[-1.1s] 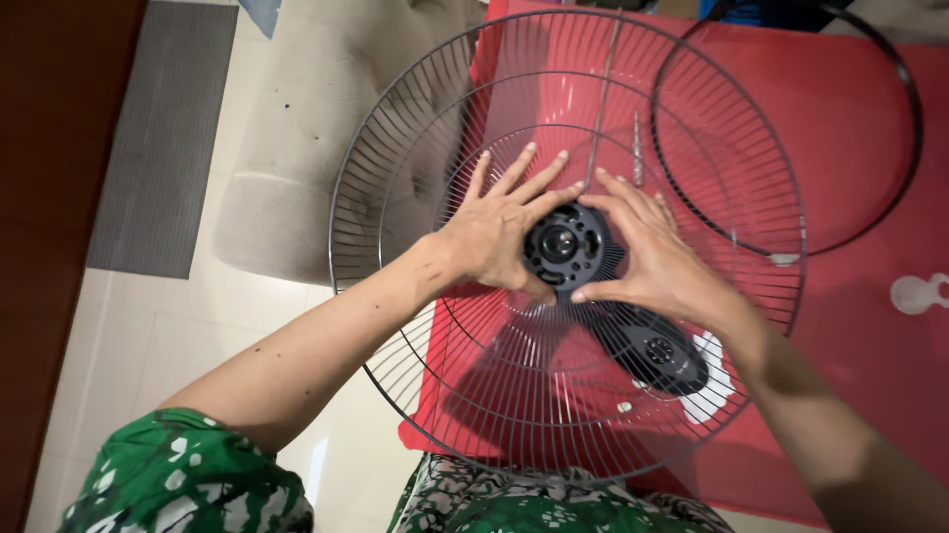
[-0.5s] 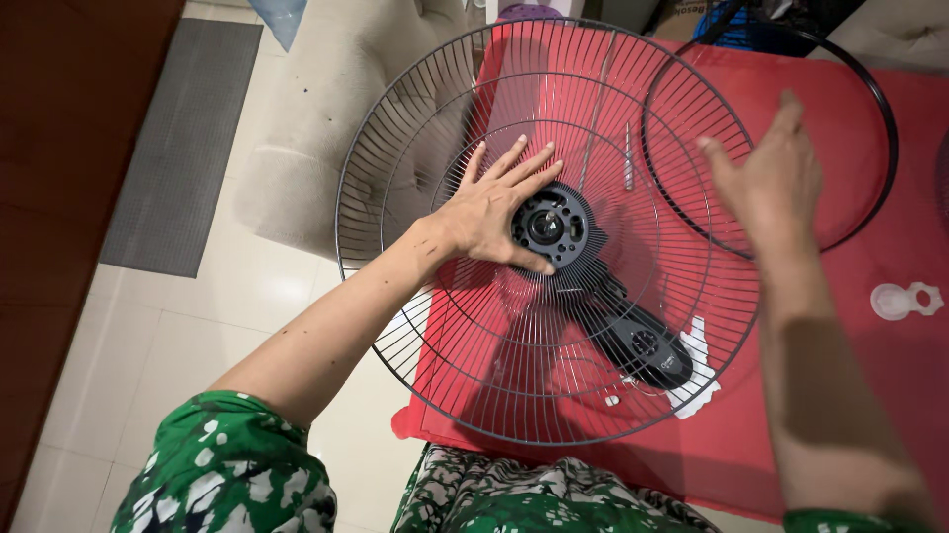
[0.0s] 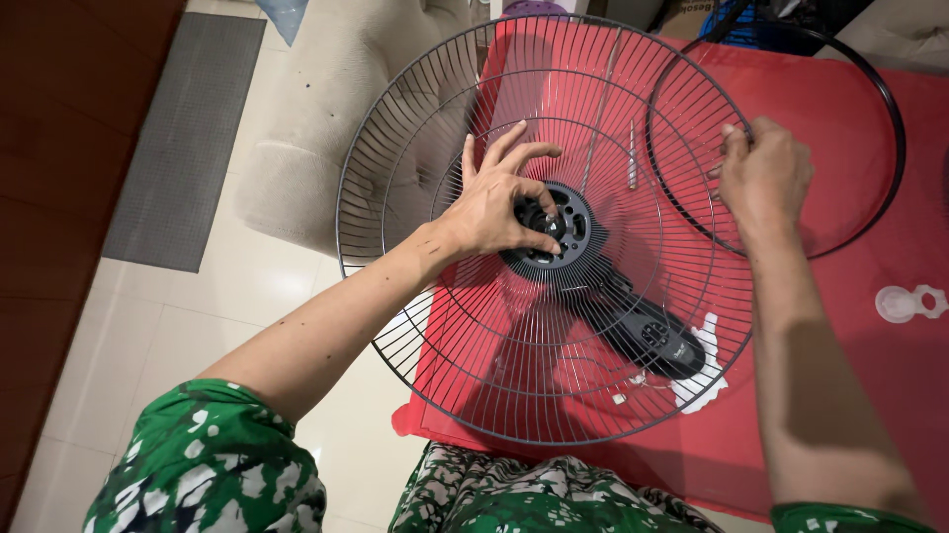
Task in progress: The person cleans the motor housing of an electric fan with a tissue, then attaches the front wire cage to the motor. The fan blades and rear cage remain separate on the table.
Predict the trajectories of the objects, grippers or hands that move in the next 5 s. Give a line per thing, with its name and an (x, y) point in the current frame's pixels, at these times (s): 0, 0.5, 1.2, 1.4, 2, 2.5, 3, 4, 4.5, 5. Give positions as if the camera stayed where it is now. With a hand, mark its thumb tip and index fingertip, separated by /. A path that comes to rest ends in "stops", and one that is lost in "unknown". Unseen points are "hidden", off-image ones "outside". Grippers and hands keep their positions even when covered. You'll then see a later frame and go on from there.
black wire fan cage: (549, 230) (546, 229) (544, 228) (544, 228) (549, 227) (543, 222) (547, 216) (532, 208) stops
black fan motor body with control panel: (632, 320) (621, 326) (620, 323) (619, 324) (625, 322) (630, 316) (635, 308) (623, 303) (629, 301) (631, 297)
white plastic lock nut: (930, 302) (930, 302) (930, 302) (930, 302) (930, 302) (930, 302) (930, 302) (930, 302) (930, 302) (935, 281)
left hand: (546, 258)/(542, 226) (552, 255)/(550, 222) (553, 257)/(551, 220) (554, 259)/(559, 184) (550, 273)/(556, 185) (548, 269)/(555, 182) (551, 264)/(561, 178) (536, 256)/(547, 173) (539, 256)/(537, 167) (538, 258)/(535, 168)
right hand: (729, 125)/(733, 151) (725, 124)/(729, 152) (722, 122)/(724, 148) (721, 123)/(726, 150) (656, 157)/(682, 131) (716, 195)/(729, 170) (813, 209)/(826, 193) (847, 232)/(869, 223) (895, 279)/(900, 274) (920, 306)/(928, 279)

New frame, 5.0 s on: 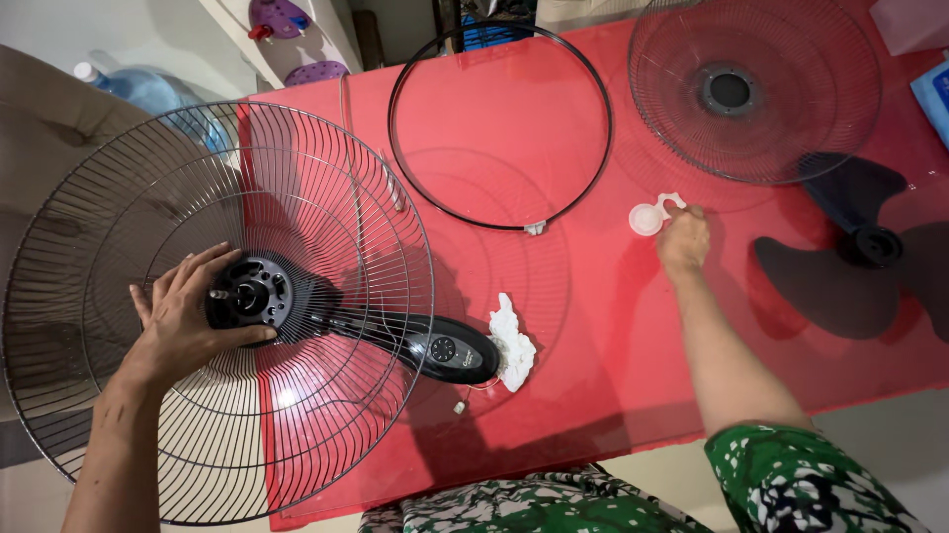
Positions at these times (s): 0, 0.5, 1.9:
white plastic lock nut: (672, 204) (671, 203) (610, 193)
right hand: (673, 228)/(669, 204) (655, 225)/(654, 208) (606, 208)/(612, 197)

